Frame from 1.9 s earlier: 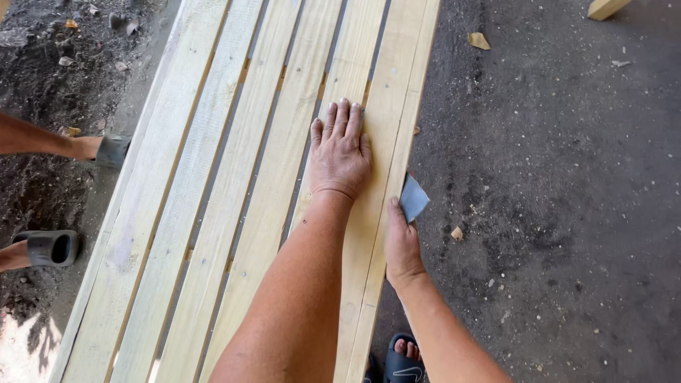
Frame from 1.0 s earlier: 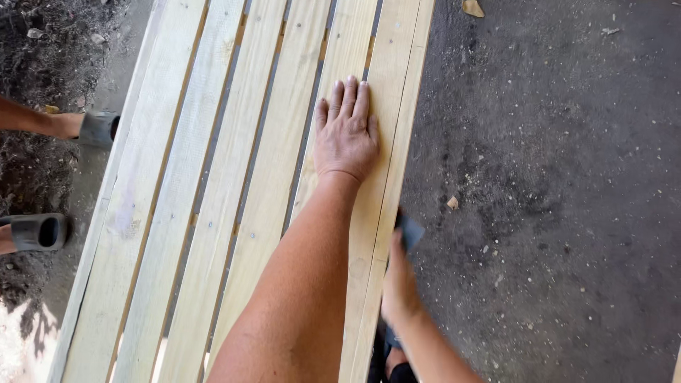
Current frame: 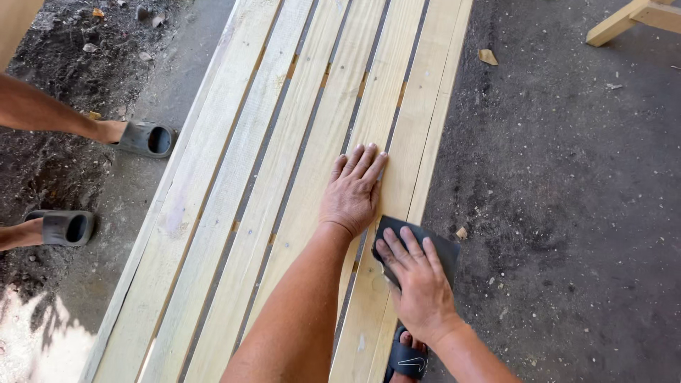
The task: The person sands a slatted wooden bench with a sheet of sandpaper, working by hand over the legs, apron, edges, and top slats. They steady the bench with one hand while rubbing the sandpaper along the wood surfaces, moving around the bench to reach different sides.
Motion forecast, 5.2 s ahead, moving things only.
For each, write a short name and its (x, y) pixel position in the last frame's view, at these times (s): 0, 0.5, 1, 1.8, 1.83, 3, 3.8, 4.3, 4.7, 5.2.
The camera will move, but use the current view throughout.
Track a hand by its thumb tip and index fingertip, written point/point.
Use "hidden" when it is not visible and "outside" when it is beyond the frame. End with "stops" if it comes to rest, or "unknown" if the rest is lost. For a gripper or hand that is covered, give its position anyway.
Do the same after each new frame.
dark gray sandpaper sheet: (416, 252) (429, 191) (422, 135) (412, 122) (420, 101) (388, 142) (394, 143) (394, 123) (392, 133) (387, 127)
left hand: (377, 179)/(383, 151) (355, 188)/(355, 150) (334, 146)/(335, 117) (313, 113)/(302, 88) (314, 112)/(303, 88) (322, 113)/(317, 94) (322, 124)/(332, 100) (326, 123)/(335, 99) (330, 116)/(337, 99) (323, 116)/(314, 90)
right hand: (390, 284)/(383, 246) (403, 212)/(396, 180) (389, 155)/(382, 128) (399, 144)/(374, 124) (396, 130)/(377, 108) (362, 160)/(344, 127) (374, 157)/(352, 125) (371, 140)/(354, 112) (375, 144)/(350, 119) (376, 150)/(348, 120)

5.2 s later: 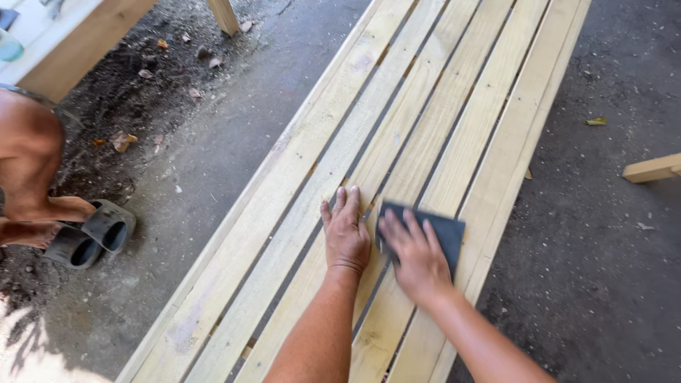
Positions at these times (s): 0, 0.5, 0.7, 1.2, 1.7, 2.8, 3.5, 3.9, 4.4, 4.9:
dark gray sandpaper sheet: (419, 240) (414, 222) (395, 266) (393, 282) (410, 268) (427, 233) (383, 277) (350, 334) (355, 261) (349, 259)
left hand: (358, 215)/(355, 187) (352, 211)/(353, 188) (349, 208)/(351, 188) (345, 209)/(350, 191) (346, 213)/(350, 193) (352, 217)/(352, 192) (336, 210)/(345, 191) (337, 209)/(347, 192) (297, 253)/(269, 231) (302, 260)/(281, 231)
right hand: (403, 260)/(381, 224) (382, 237)/(375, 208) (377, 288)/(358, 249) (382, 297)/(354, 264) (394, 276)/(372, 244) (403, 252)/(387, 219) (364, 306)/(338, 277) (325, 361)/(309, 328) (340, 277)/(317, 252) (346, 261)/(314, 240)

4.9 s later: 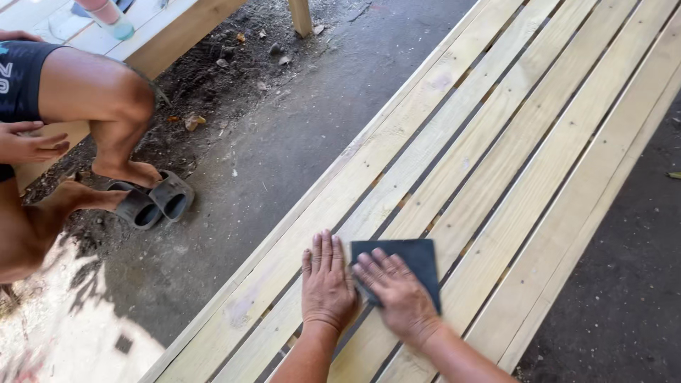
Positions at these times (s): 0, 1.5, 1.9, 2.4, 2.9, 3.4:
dark gray sandpaper sheet: (395, 274) (400, 232) (512, 265) (512, 286) (516, 301) (500, 309)
left hand: (348, 265)/(332, 233) (347, 268)/(333, 234) (354, 263)/(337, 228) (444, 257)/(436, 219) (473, 242)/(470, 204) (490, 234)/(486, 196)
right hand: (390, 275)/(364, 249) (372, 244)/(369, 210) (465, 264)/(475, 231) (469, 294)/(476, 251) (464, 309)/(494, 270) (468, 324)/(509, 300)

